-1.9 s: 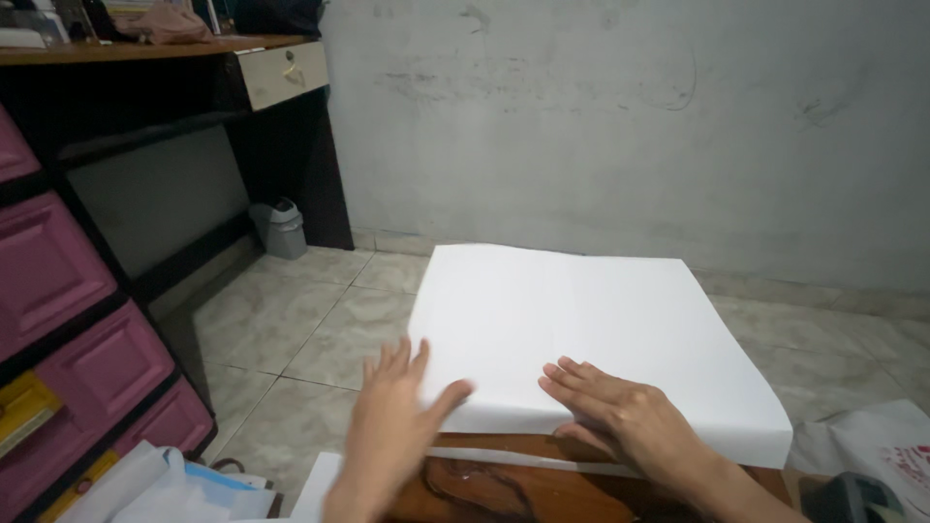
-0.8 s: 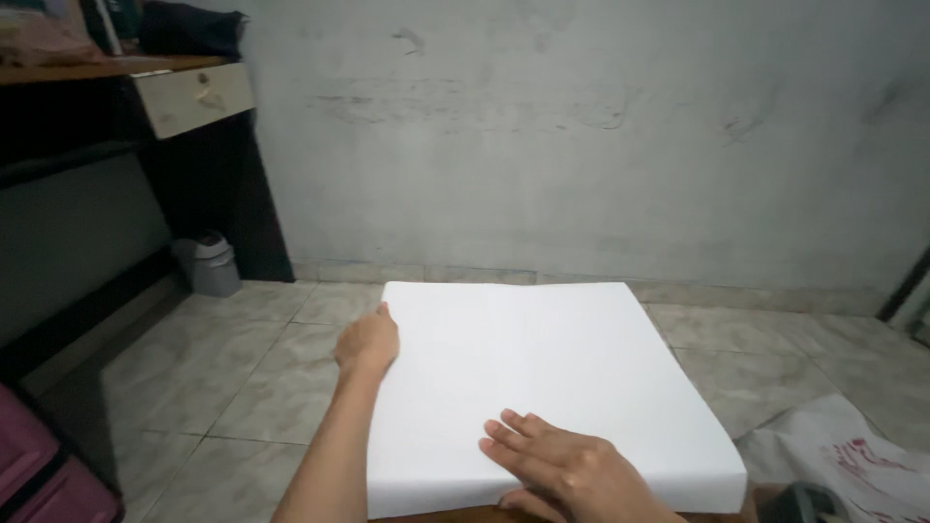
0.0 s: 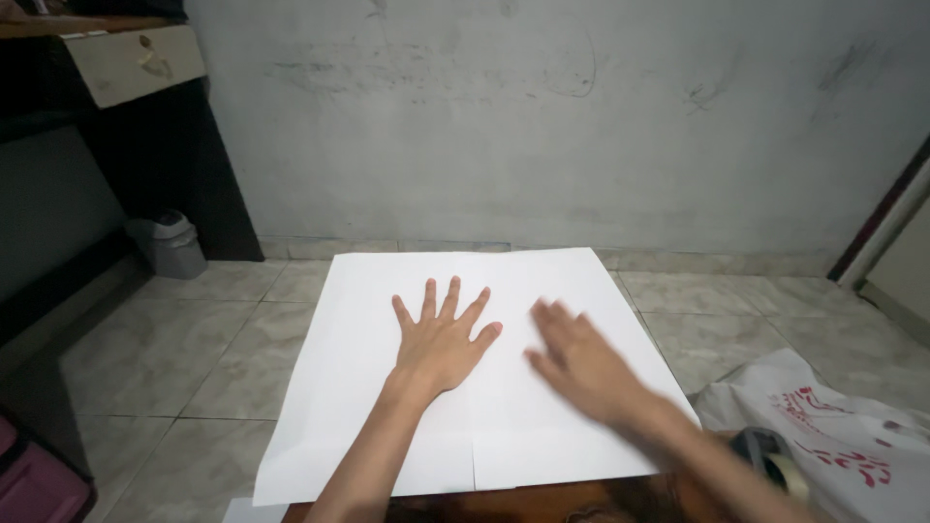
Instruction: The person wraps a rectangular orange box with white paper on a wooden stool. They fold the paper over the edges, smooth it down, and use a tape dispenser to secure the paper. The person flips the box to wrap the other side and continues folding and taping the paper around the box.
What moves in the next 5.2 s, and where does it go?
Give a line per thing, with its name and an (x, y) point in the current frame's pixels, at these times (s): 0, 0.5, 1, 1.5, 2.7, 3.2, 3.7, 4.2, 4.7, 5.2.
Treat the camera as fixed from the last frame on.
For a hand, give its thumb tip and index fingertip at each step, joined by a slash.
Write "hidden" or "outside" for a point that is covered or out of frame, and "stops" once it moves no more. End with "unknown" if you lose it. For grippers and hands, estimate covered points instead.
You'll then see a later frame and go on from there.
left hand: (498, 326)/(485, 290) (501, 323)/(488, 289) (500, 323)/(482, 289) (488, 321)/(473, 289) (480, 454)/(483, 411) (479, 458)/(480, 405) (483, 462)/(479, 404) (483, 461)/(481, 404) (495, 483)/(475, 406) (325, 367)/(309, 364)
right hand: (531, 348)/(540, 306) (590, 271)/(598, 253) (601, 321)/(625, 284) (483, 448)/(478, 378) (516, 445)/(493, 395) (623, 445)/(602, 379) (622, 454)/(607, 381) (621, 454)/(606, 383) (621, 450)/(607, 381) (641, 348)/(655, 342)

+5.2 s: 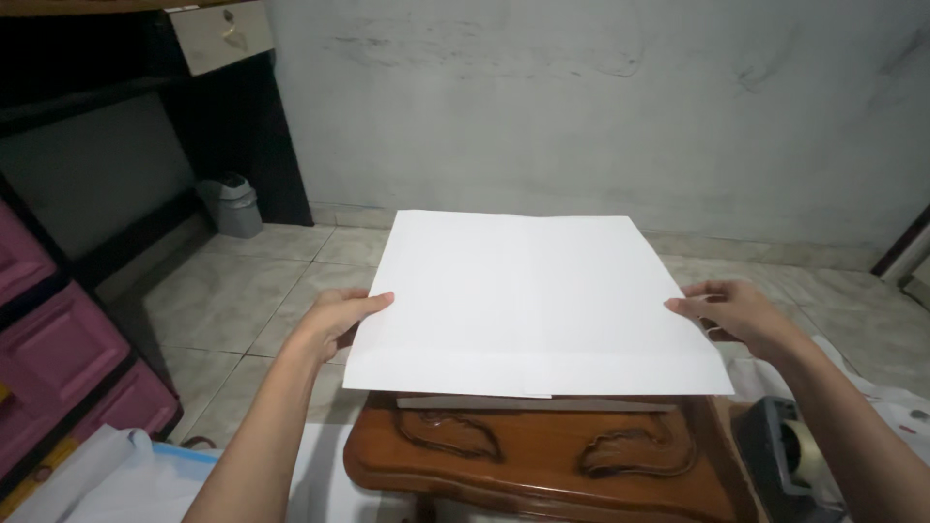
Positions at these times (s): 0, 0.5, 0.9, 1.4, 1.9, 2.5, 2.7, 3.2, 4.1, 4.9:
blank white paper sheet: (453, 301) (299, 297) (31, 410) (104, 420) (108, 505) (121, 513) (135, 489) stops
blank white paper sheet: (604, 304) (448, 266) (151, 390) (59, 494) outside (58, 519) (81, 485) stops
white sheet with printed text: (261, 492) (261, 492) (261, 492) (261, 492) (98, 487) (316, 261) (462, 309) (546, 314) (566, 345) (537, 339)
left hand: (389, 298)/(371, 299) (270, 293)/(289, 295) (66, 425)/(72, 412) outside outside (9, 468)/outside (253, 349)/(281, 363) (393, 302)/(365, 261) (437, 341)/(403, 284) (473, 406)/(478, 334)
right hand: (670, 304)/(683, 303) (526, 266)/(535, 254) (253, 346)/(256, 319) outside/(269, 491) (268, 409)/(274, 409) (471, 301)/(414, 269) (600, 334)/(543, 329) (692, 376)/(668, 339) (631, 274)/(643, 240) (616, 404)/(604, 328)

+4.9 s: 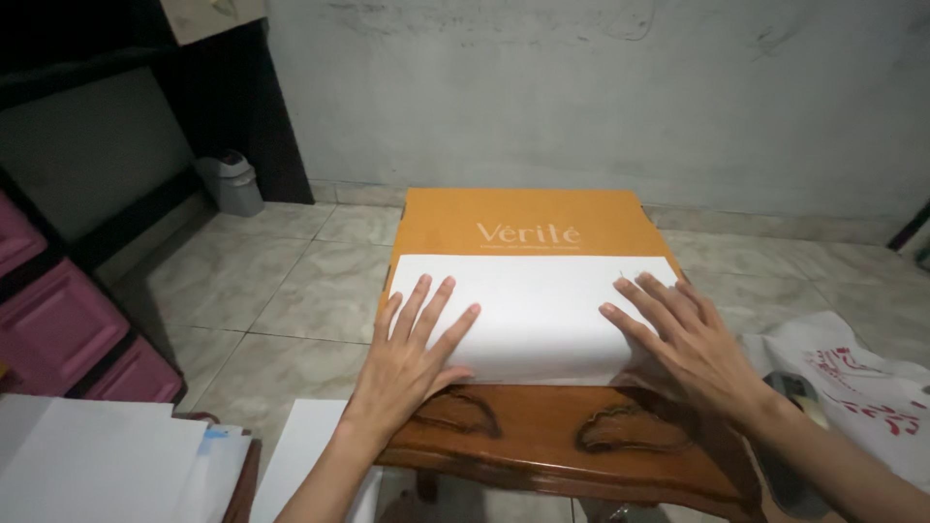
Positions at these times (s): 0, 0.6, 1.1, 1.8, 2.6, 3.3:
left hand: (469, 383)/(474, 309) (463, 383)/(468, 326) (421, 356)/(371, 299) (402, 342)/(380, 340) (395, 347)/(383, 340) (389, 350)/(382, 343)
right hand: (617, 382)/(607, 303) (633, 371)/(619, 312) (623, 376)/(622, 312) (604, 356)/(587, 314) (599, 362)/(584, 315) (594, 365)/(588, 321)

